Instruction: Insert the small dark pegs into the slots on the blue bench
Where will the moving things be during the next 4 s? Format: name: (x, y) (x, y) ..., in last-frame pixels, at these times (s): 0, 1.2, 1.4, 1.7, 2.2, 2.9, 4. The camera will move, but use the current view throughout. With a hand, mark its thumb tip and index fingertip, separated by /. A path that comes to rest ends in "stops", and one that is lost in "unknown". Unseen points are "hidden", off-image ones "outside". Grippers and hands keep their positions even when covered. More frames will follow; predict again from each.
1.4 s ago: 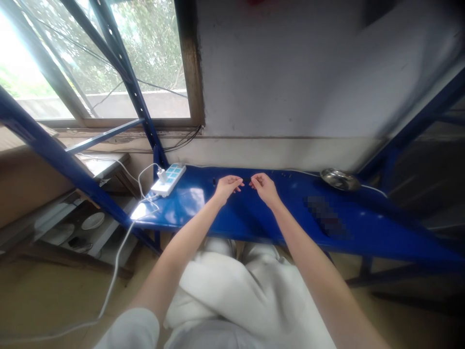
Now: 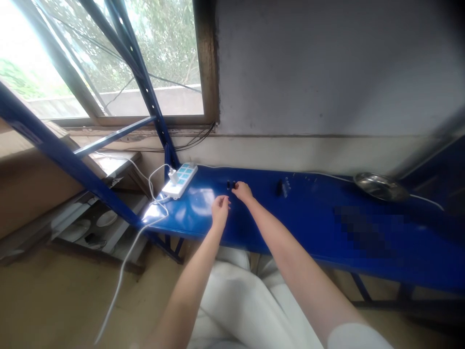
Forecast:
small dark peg: hidden (281, 187) (281, 187) (280, 186) (272, 188) (266, 190) (241, 185)
left hand: (227, 198)/(229, 199) (279, 201)/(283, 188) (278, 198)/(281, 188) (277, 195)/(278, 194) (272, 189)/(273, 188) (265, 192)/(270, 186) (231, 194)/(234, 194)
right hand: (234, 190)/(234, 189) (288, 199)/(290, 198) (285, 197)/(288, 196) (285, 196)/(287, 196) (282, 197)/(281, 198) (272, 196)/(272, 198) (240, 189)/(240, 188)

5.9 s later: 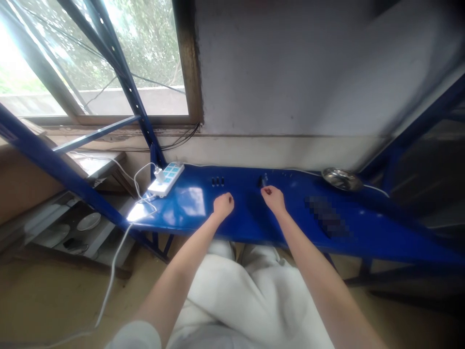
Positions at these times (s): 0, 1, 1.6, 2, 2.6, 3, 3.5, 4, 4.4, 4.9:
small dark peg: hidden (261, 181) (258, 180) (251, 181) (240, 188) (230, 190) (228, 195) (226, 193) (227, 189) (226, 187)
small translucent tube: hidden hidden (265, 186) (263, 186) (251, 187) (249, 191) (247, 197) (251, 197) (245, 186) (245, 185)
left hand: (231, 198)/(233, 201) (260, 188)/(261, 180) (256, 185)/(257, 186) (252, 183)/(253, 182) (241, 189)/(241, 188) (232, 191)/(232, 191) (229, 195)/(229, 195) (229, 194)/(228, 193) (230, 188)/(228, 188) (230, 186)/(228, 186)
right hand: (263, 191)/(261, 192) (264, 189)/(266, 187) (264, 187)/(265, 187) (263, 188)/(262, 189) (256, 189)/(250, 184) (251, 190)/(245, 190) (250, 196)/(249, 190) (256, 200)/(255, 201) (250, 191)/(250, 192) (250, 190)/(249, 191)

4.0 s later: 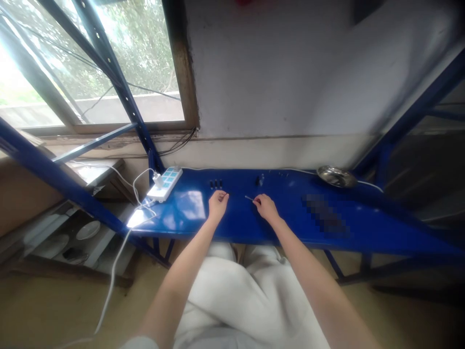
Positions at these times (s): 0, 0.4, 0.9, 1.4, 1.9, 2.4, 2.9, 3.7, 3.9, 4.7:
small dark peg: (225, 196) (225, 191) (224, 190) (223, 185) (232, 184) (237, 183) (231, 183) (227, 184) stops
small translucent tube: (249, 199) (242, 188) (242, 187) (241, 185) (241, 184) hidden hidden hidden hidden hidden
left hand: (228, 196)/(226, 196) (228, 190)/(226, 190) (228, 189)/(226, 188) (226, 186)/(226, 182) (234, 183)/(234, 180) (229, 185)/(229, 180) (218, 202)/(220, 200) stops
right hand: (254, 201)/(253, 203) (248, 193)/(248, 194) (247, 191)/(247, 192) (246, 189)/(245, 190) (245, 187)/(244, 185) (237, 188)/(239, 187) (229, 189)/(230, 189) (227, 189)/(227, 188) (237, 188)/(236, 188) (259, 187)/(262, 186)

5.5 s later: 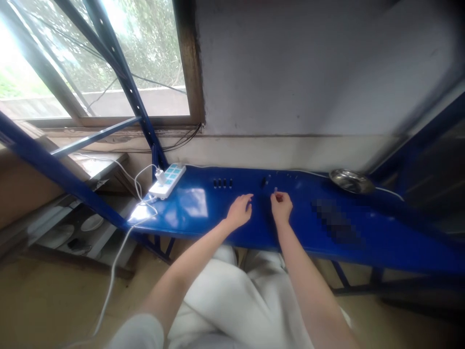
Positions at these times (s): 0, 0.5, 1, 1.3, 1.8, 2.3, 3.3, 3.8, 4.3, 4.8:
small dark peg: (263, 182) (263, 182) (263, 184) (263, 187) (262, 188) (260, 194) (238, 183) stops
left hand: (249, 205)/(254, 195) (261, 193)/(266, 178) (261, 187)/(265, 188) (263, 188)/(265, 188) (262, 188)/(266, 187) (259, 196)/(261, 191) (231, 198)/(234, 200) stops
right hand: (274, 195)/(275, 195) (276, 194)/(276, 195) (275, 194)/(274, 194) (272, 195)/(271, 195) (268, 196)/(267, 198) (263, 198)/(263, 198) (235, 188)/(237, 188) stops

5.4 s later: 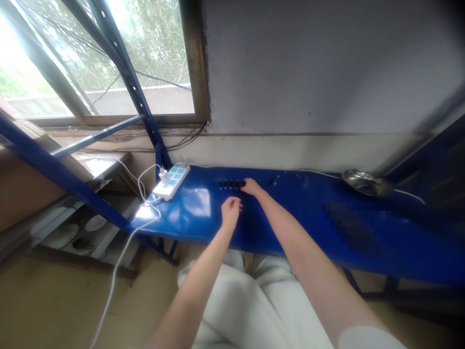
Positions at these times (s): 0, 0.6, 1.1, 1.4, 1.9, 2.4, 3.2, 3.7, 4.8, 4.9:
small dark peg: (272, 181) (272, 181) (272, 181) (270, 180) (270, 183) (270, 194) (256, 188) (262, 186) (268, 185) (270, 185)
left hand: (238, 201)/(240, 202) (238, 200)/(241, 202) (239, 200)/(241, 202) (239, 201)/(242, 203) (250, 201)/(250, 190) (267, 198)/(273, 191) (256, 184)/(253, 183) (261, 188)/(260, 187) (263, 184)/(262, 183) (265, 181)/(264, 179)
right hand: (242, 190)/(241, 188) (272, 188)/(273, 187) (268, 183)/(275, 178) (265, 182)/(266, 183) (264, 185)/(264, 185) (271, 197)/(268, 200) (265, 194)/(259, 189) (265, 191)/(262, 181) (267, 189)/(264, 183) (269, 186)/(267, 183)

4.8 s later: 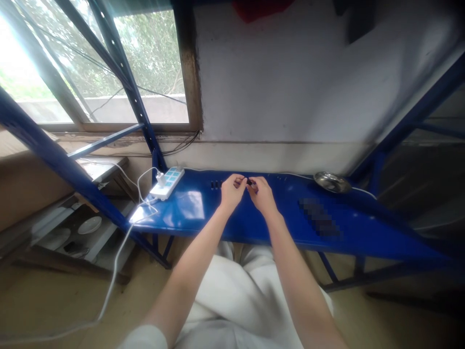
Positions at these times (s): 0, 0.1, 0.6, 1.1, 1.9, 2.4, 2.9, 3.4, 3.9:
small dark peg: (248, 181) (250, 181) (246, 185) (238, 185) stops
left hand: (245, 181)/(245, 180) (246, 179)/(246, 178) (220, 198)/(222, 199) (221, 199)/(223, 202) stops
right hand: (248, 185)/(246, 181) (250, 183)/(249, 181) (242, 188)/(243, 187) (237, 189)/(236, 189) (257, 197)/(256, 199) (254, 202)/(253, 203) (254, 202)/(253, 204) (253, 202)/(251, 203) (237, 190)/(240, 187)

